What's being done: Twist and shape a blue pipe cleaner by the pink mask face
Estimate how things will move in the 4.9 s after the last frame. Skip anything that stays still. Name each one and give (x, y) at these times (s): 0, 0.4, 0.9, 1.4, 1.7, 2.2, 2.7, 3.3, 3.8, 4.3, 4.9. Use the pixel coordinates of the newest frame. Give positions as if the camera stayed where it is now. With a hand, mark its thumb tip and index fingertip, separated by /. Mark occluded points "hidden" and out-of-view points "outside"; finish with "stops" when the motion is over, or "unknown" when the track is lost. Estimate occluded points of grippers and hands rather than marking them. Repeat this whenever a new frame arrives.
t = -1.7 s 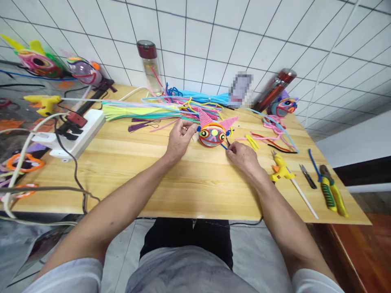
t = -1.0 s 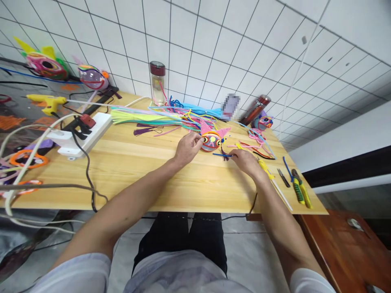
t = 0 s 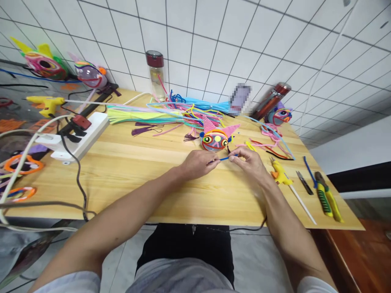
short blue pipe cleaner: (222, 160) (224, 156) (229, 152) (230, 151) (225, 155) (223, 158) stops
right hand: (229, 156)/(230, 157) (233, 153)/(235, 155) (229, 154)/(231, 154) (235, 150)/(235, 150) (230, 154)/(232, 155) (225, 159)/(224, 159) (226, 159)/(224, 161) (224, 159)/(221, 159) (225, 159)/(221, 160) stops

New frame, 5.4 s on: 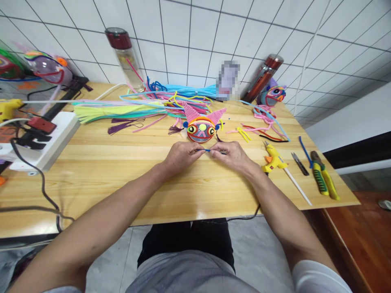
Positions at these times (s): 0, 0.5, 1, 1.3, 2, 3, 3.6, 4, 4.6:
right hand: (211, 152)/(209, 155) (212, 152)/(210, 157) (216, 149)/(214, 147) (219, 148)/(215, 144) (217, 147)/(216, 150) (220, 144)/(216, 141) (215, 147)/(212, 148) (212, 152)/(208, 150) (212, 151)/(209, 152)

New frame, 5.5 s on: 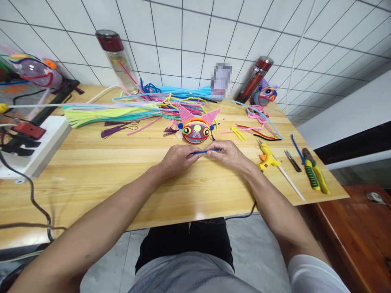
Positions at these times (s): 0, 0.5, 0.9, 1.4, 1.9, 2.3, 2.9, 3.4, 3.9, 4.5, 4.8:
left hand: (199, 154)/(203, 153) (199, 154)/(201, 153) (199, 155)/(200, 155) (198, 155)/(199, 156) (199, 154)/(199, 157) (198, 156)/(199, 158) (197, 158)/(193, 162) (196, 155)/(193, 160) stops

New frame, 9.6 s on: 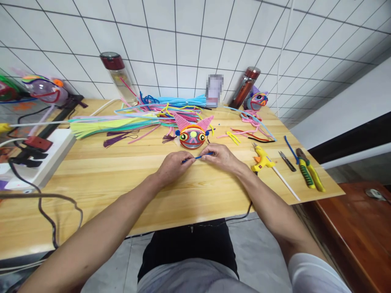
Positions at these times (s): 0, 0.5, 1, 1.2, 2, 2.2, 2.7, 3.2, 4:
right hand: (202, 157)/(201, 157) (204, 151)/(204, 151) (203, 153)/(203, 153) (204, 152)/(204, 151) (206, 150)/(205, 150) (201, 156)/(200, 155) (201, 155)/(200, 157) (208, 150)/(207, 149) (205, 153)/(205, 154)

